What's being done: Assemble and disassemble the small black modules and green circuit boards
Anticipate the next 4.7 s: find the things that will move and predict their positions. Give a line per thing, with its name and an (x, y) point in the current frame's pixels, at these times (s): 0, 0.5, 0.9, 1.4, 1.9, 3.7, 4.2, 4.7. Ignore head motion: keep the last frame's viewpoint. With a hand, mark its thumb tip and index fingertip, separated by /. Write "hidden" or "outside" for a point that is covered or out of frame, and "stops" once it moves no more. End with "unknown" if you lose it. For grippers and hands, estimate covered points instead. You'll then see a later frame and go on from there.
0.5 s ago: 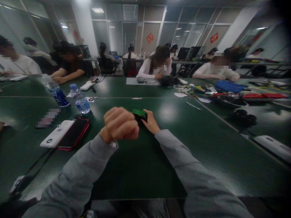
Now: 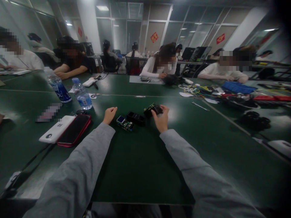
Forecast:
green circuit board with small screen: (125, 124) (125, 124) (125, 124) (125, 124) (125, 124) (156, 143) (191, 148) (253, 158)
green circuit board with small screen: (150, 110) hidden hidden hidden (144, 114) stops
black module casing: (155, 111) (149, 109) (146, 110) (143, 112) (158, 111) (154, 111) stops
left hand: (117, 108)/(114, 113) (119, 108)/(116, 115) (119, 109)/(116, 115) (119, 109)/(115, 115) (119, 109)/(115, 115) (123, 114)/(119, 119) stops
right hand: (153, 111)/(161, 105) (146, 110)/(153, 100) (145, 113)/(150, 102) (145, 115)/(145, 106) (159, 113)/(162, 107) (164, 149)/(162, 140) unknown

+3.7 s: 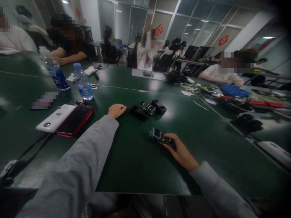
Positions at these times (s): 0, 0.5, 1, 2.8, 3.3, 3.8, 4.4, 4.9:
green circuit board with small screen: (161, 138) (198, 145) (261, 157) hidden hidden hidden hidden hidden
black module casing: (139, 113) (139, 113) (139, 113) hidden hidden (217, 142) (121, 111) (122, 111)
left hand: (126, 107)/(122, 112) (126, 107)/(121, 113) (126, 108)/(121, 113) (127, 108)/(122, 113) (127, 108)/(122, 113) (127, 108)/(122, 113) (119, 96)/(121, 102) (121, 99)/(122, 103)

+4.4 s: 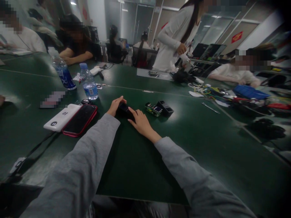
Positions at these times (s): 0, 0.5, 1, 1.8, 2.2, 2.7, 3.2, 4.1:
right hand: (130, 120)/(130, 109) (155, 115)/(156, 106) stops

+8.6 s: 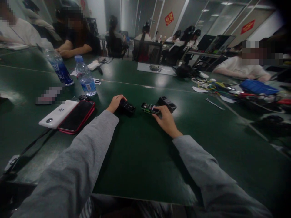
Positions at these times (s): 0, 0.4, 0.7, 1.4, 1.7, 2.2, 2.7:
green circuit board with small screen: (151, 110) (155, 107) (158, 109) (151, 111) stops
right hand: (154, 115)/(154, 108) (158, 112)/(158, 106) (155, 112)/(161, 107) (154, 116)/(154, 108) stops

